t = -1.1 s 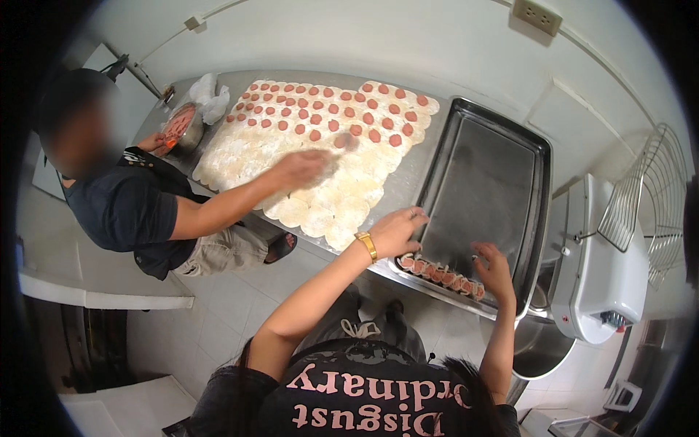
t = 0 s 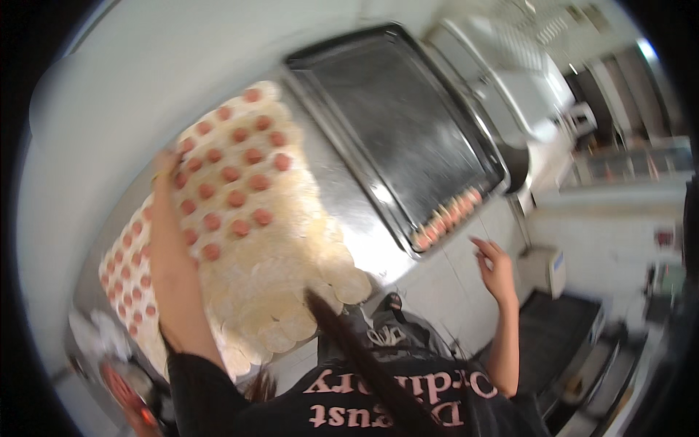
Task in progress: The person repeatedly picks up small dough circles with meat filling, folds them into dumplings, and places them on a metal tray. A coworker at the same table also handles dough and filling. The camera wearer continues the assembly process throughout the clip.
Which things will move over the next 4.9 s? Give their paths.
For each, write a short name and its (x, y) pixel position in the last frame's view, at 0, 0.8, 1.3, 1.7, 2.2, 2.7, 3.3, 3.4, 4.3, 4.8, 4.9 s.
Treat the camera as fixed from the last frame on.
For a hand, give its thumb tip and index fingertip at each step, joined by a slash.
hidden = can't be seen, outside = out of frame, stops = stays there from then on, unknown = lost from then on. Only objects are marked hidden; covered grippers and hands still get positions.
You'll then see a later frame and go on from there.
round dumpling wrapper with pink meat filling: (187, 144) (180, 140) (184, 144) (345, 244) (448, 280) (378, 287) (375, 296) (377, 296) (388, 281) stops
left hand: (180, 154)/(179, 160) (160, 141)/(166, 143) (149, 158)/(157, 154) (240, 253)/(243, 240) (354, 258)/(355, 241) (353, 280)/(347, 268) (360, 282)/(354, 280) (359, 281)/(351, 280) (380, 270)/(367, 264) stops
right hand: (480, 258)/(473, 241) (449, 257)/(443, 234) (460, 240)/(455, 219) (472, 222)/(467, 205) (404, 234)/(391, 232) (373, 261)/(367, 255) (379, 267)/(373, 261) (379, 268)/(374, 261) (388, 259)/(378, 255) (383, 258)/(376, 255) (382, 260)/(374, 256)

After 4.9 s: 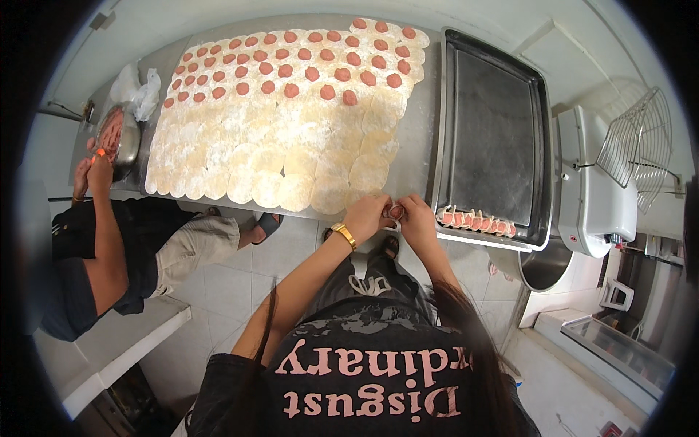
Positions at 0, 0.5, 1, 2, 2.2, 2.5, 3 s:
round dumpling wrapper with pink meat filling: (395, 211) (395, 213) (395, 213) (514, 226) (515, 224) (513, 227) (507, 227)
left hand: (391, 224)/(386, 207) (393, 220)/(388, 208) (391, 217)/(386, 209) (423, 204)/(416, 200) (428, 208)/(421, 209) stops
right hand: (402, 213)/(398, 204) (405, 216)/(398, 205) (403, 216)/(401, 209) (517, 232)/(517, 220) (518, 230)/(514, 220) (518, 232)/(512, 220) (515, 230)/(505, 220)

